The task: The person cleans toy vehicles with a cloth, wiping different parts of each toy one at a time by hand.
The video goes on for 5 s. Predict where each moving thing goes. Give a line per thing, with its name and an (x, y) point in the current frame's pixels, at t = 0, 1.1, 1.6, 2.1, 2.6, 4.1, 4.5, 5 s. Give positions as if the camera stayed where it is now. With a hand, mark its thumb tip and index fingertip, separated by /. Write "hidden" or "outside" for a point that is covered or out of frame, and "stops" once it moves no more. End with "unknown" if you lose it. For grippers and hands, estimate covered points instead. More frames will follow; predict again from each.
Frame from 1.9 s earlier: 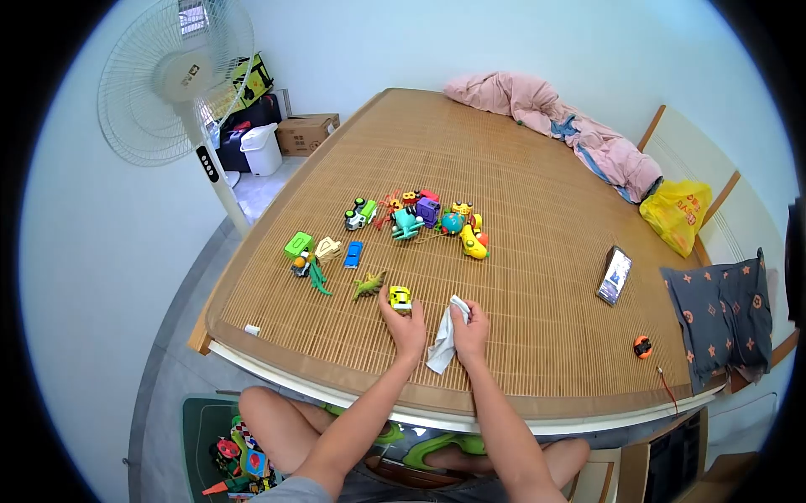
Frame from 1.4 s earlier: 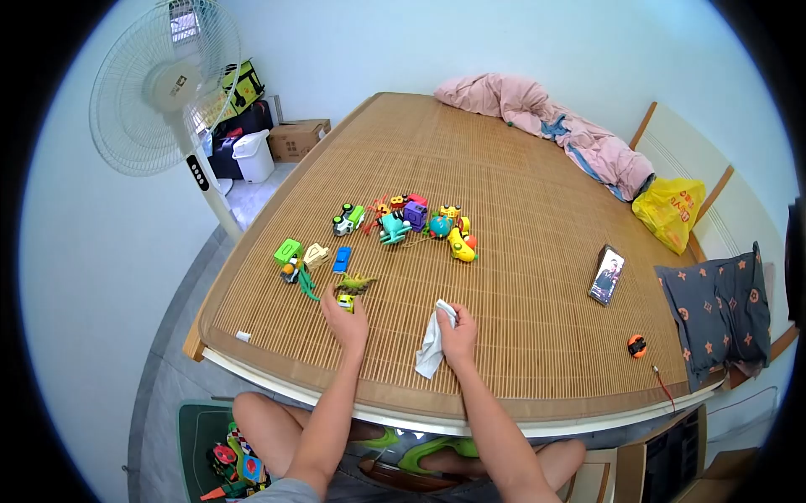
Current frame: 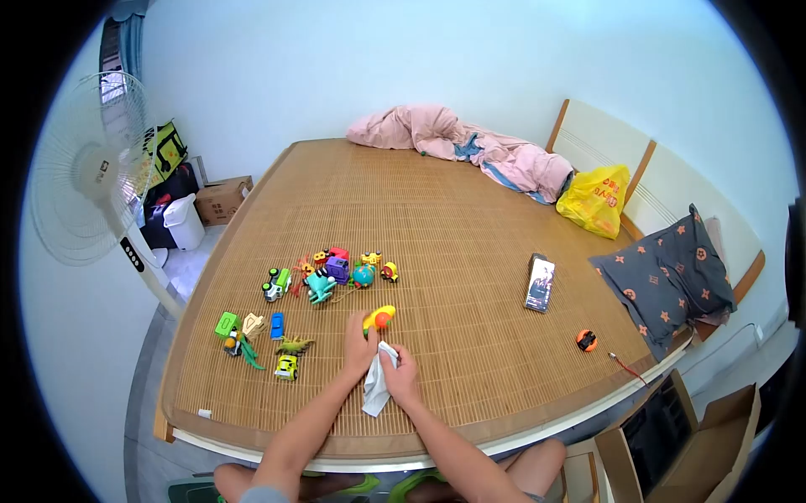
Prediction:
yellow banana toy car with orange top: (379, 318) (363, 359) (361, 361) (358, 357) (361, 359) (360, 357) (365, 362) (363, 367)
left hand: (374, 328)/(370, 318) (369, 365)/(358, 352) (373, 366)/(356, 347) (367, 360)/(352, 341) (372, 365)/(357, 344) (365, 364)/(353, 343) (373, 369)/(363, 347) (377, 372)/(365, 348)

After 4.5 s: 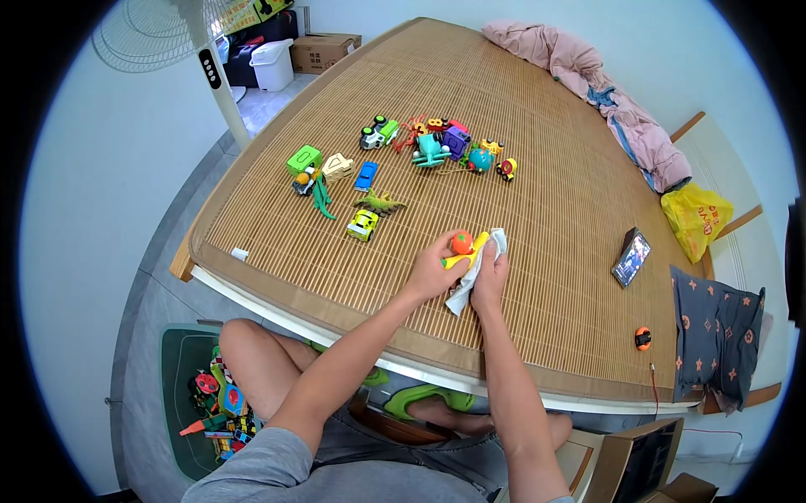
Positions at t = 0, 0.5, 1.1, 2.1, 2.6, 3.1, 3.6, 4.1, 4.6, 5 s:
white cleaning cloth: (471, 275) (472, 277) (468, 280) (466, 276) (455, 286) stops
left hand: (465, 262)/(462, 233) (469, 267)/(466, 235) (455, 257)/(451, 231) (461, 255)/(445, 218) (451, 246)/(453, 225) (462, 259)/(458, 230) (463, 253)/(455, 230) stops
right hand: (492, 242)/(483, 239) (482, 244)/(486, 237) (483, 243)/(487, 239) (481, 242)/(484, 239) (465, 245)/(471, 225) (469, 243)/(470, 236) (467, 244)/(473, 229) (473, 240)/(473, 239) (475, 242)/(482, 235) (468, 242)/(480, 239)

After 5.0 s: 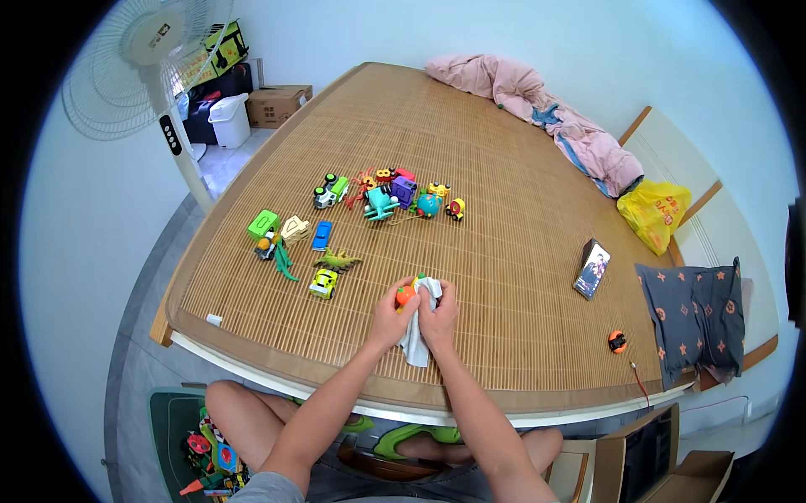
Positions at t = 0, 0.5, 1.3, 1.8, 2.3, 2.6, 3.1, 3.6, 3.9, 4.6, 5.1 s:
left hand: (417, 298)/(411, 281) (415, 298)/(409, 281) (420, 304)/(412, 280) (418, 302)/(410, 280) (415, 301)/(407, 282) (416, 300)/(407, 281) (413, 301)/(404, 280) (406, 294)/(396, 274) (409, 294)/(401, 275) (401, 288)/(391, 272) (409, 292)/(394, 273)

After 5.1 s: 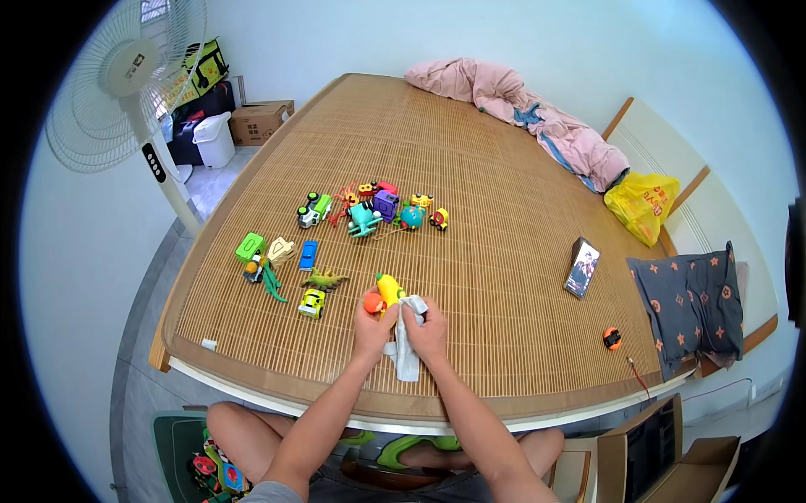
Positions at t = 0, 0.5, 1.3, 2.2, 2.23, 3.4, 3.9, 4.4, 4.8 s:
left hand: (397, 307)/(381, 288) (394, 307)/(379, 286) (392, 302)/(374, 284) (392, 303)/(376, 288) (392, 303)/(375, 288) (399, 304)/(394, 298) (371, 295)/(383, 289) (401, 306)/(397, 298) (398, 306)/(395, 299)

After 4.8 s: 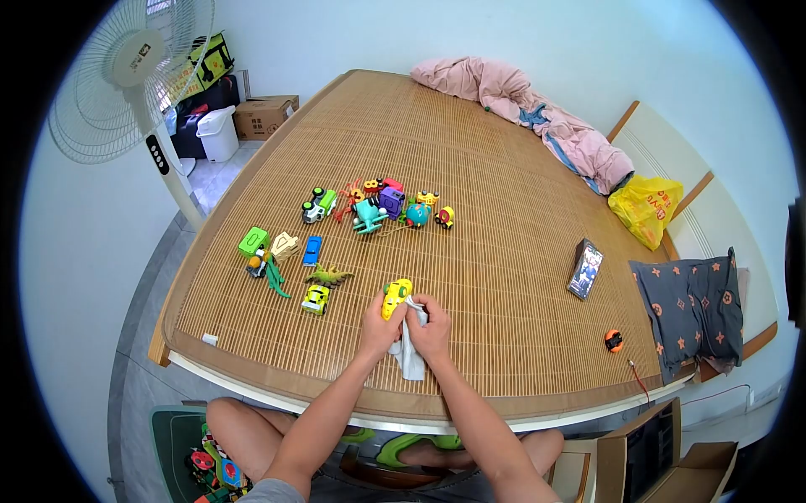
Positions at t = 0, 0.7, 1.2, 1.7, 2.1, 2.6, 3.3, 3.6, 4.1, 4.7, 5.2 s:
left hand: (403, 304)/(400, 297) (412, 311)/(405, 292) (410, 312)/(399, 288) (407, 313)/(400, 287) (410, 314)/(405, 288) (410, 313)/(405, 287) (401, 304)/(397, 289) (400, 302)/(397, 292) (398, 302)/(389, 284) (399, 302)/(393, 291) (392, 298)/(394, 288)
right hand: (411, 307)/(416, 298) (422, 301)/(425, 293) (421, 303)/(424, 295) (424, 301)/(425, 292) (427, 300)/(428, 291) (425, 300)/(427, 292) (408, 311)/(409, 302) (409, 309)/(410, 300) (418, 303)/(418, 296) stops

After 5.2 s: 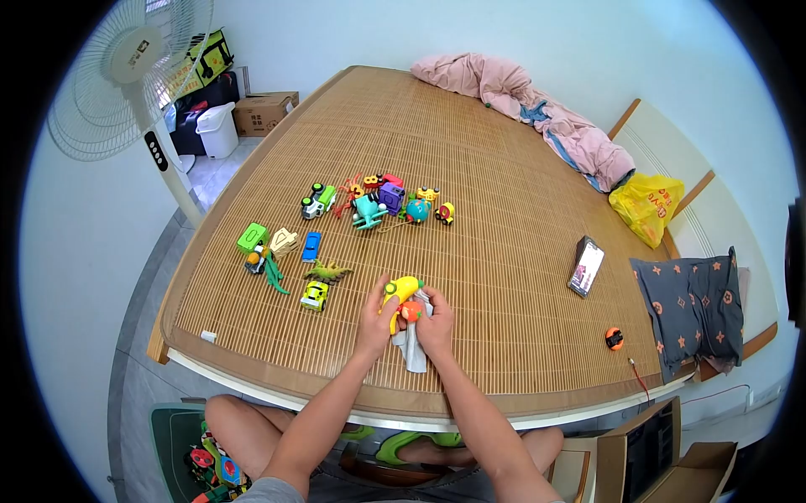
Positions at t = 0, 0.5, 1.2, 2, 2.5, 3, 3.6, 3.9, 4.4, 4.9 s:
yellow banana toy car with orange top: (402, 297) (393, 295) (394, 294) (398, 292) (392, 291) (394, 292) (414, 255) (413, 250) stops
white cleaning cloth: (413, 341) (413, 349) (413, 346) (413, 343) (413, 347) (412, 345) (415, 311) (415, 308) (419, 289) (419, 299)
left hand: (392, 294)/(394, 284) (388, 293)/(396, 286) (384, 290)/(370, 274) (412, 305)/(386, 276) (404, 301)/(384, 279) (406, 303)/(387, 279) (425, 261)/(408, 247) (424, 257)/(404, 245) (415, 253)/(406, 246) (418, 252)/(415, 255)
right hand: (420, 298)/(421, 289) (403, 307)/(405, 297) (406, 305)/(408, 295) (413, 302)/(415, 292) (405, 305)/(407, 297) (409, 302)/(410, 294) (422, 264)/(425, 264) (423, 262)/(426, 260) (419, 255)/(421, 252) (420, 265)/(422, 261)

